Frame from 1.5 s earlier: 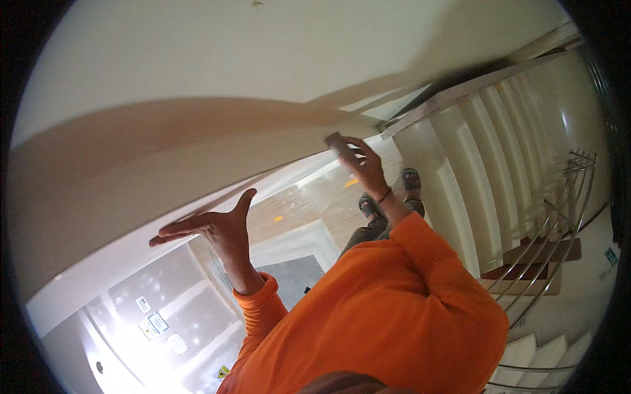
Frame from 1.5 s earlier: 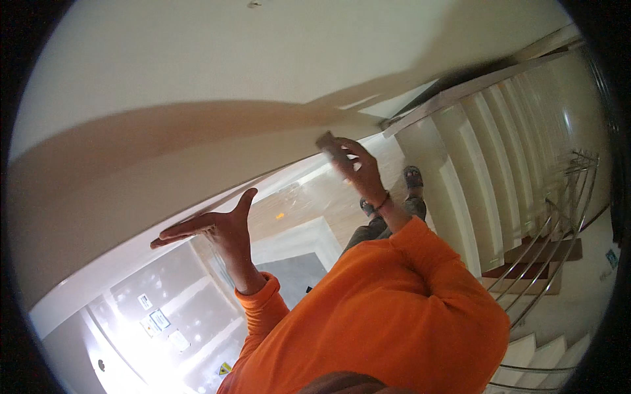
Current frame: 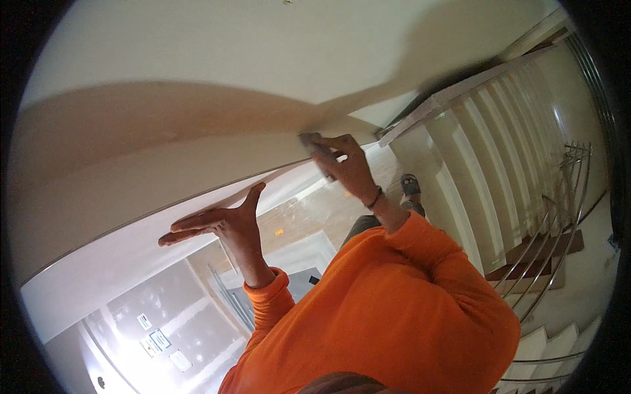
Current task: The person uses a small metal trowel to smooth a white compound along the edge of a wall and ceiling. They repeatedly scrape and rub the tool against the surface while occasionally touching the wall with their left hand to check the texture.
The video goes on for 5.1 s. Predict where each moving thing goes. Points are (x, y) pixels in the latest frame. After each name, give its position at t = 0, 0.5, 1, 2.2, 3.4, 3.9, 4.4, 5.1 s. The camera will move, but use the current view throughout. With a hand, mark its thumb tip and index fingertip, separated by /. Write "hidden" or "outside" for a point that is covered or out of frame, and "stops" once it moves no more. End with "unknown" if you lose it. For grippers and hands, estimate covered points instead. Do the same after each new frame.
small flat grey smoothing tool: (317, 155) (328, 151) (346, 149) (228, 151) (277, 142) (269, 149) (293, 152) (482, 222)
left hand: (263, 189)/(181, 208) (265, 187)/(179, 204) (267, 186)/(176, 205) (274, 170)/(191, 210) (272, 170)/(188, 205) (265, 174)/(184, 211) (263, 176)/(183, 211) (270, 181)/(193, 204)
right hand: (316, 155)/(314, 138) (333, 149)/(330, 134) (342, 147)/(339, 138) (253, 173)/(231, 156) (300, 160)/(286, 150) (284, 165)/(270, 146) (311, 161)/(295, 143) (480, 211)/(483, 211)

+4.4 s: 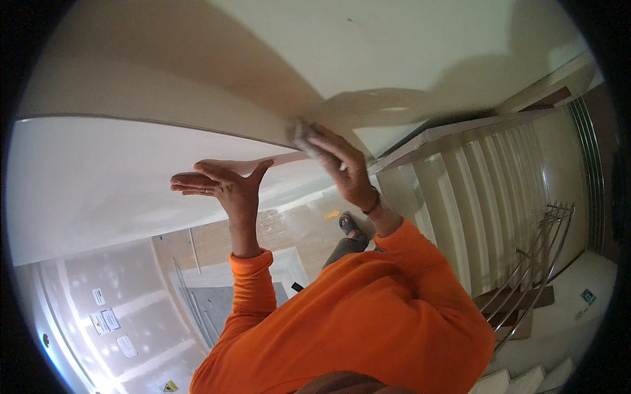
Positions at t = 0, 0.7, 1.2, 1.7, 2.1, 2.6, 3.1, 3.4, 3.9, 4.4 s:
small flat grey smoothing tool: (309, 144) (456, 256) (429, 233) (410, 270) (392, 262) (351, 257) (310, 259) (339, 268) (407, 337) (403, 279)
left hand: (271, 162)/(194, 167) (275, 169)/(203, 165) (314, 224)/(294, 207) (315, 326)/(318, 328) (318, 317)/(321, 314) (315, 328)/(318, 325) (280, 329)/(281, 325) (262, 308)/(262, 302) (307, 319)/(310, 316) (279, 277)/(279, 272)
right hand: (322, 155)/(313, 136) (455, 246)/(457, 247) (431, 232)/(435, 227) (411, 268)/(414, 262) (384, 261)/(389, 253) (342, 260)/(352, 251) (304, 261)/(312, 254) (332, 273)/(337, 264) (404, 333)/(409, 329) (402, 279)/(407, 273)

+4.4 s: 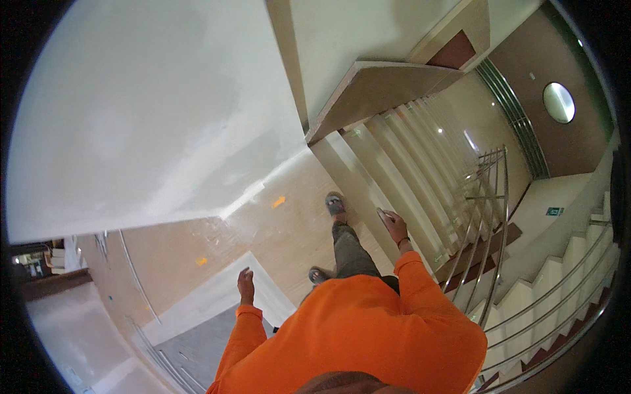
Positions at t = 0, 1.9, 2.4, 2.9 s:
small flat grey smoothing tool: (383, 218) (312, 130) (305, 127) (306, 129)
right hand: (383, 216)/(384, 212) (312, 127)/(311, 123) (307, 126)/(305, 120) (307, 126)/(305, 122)

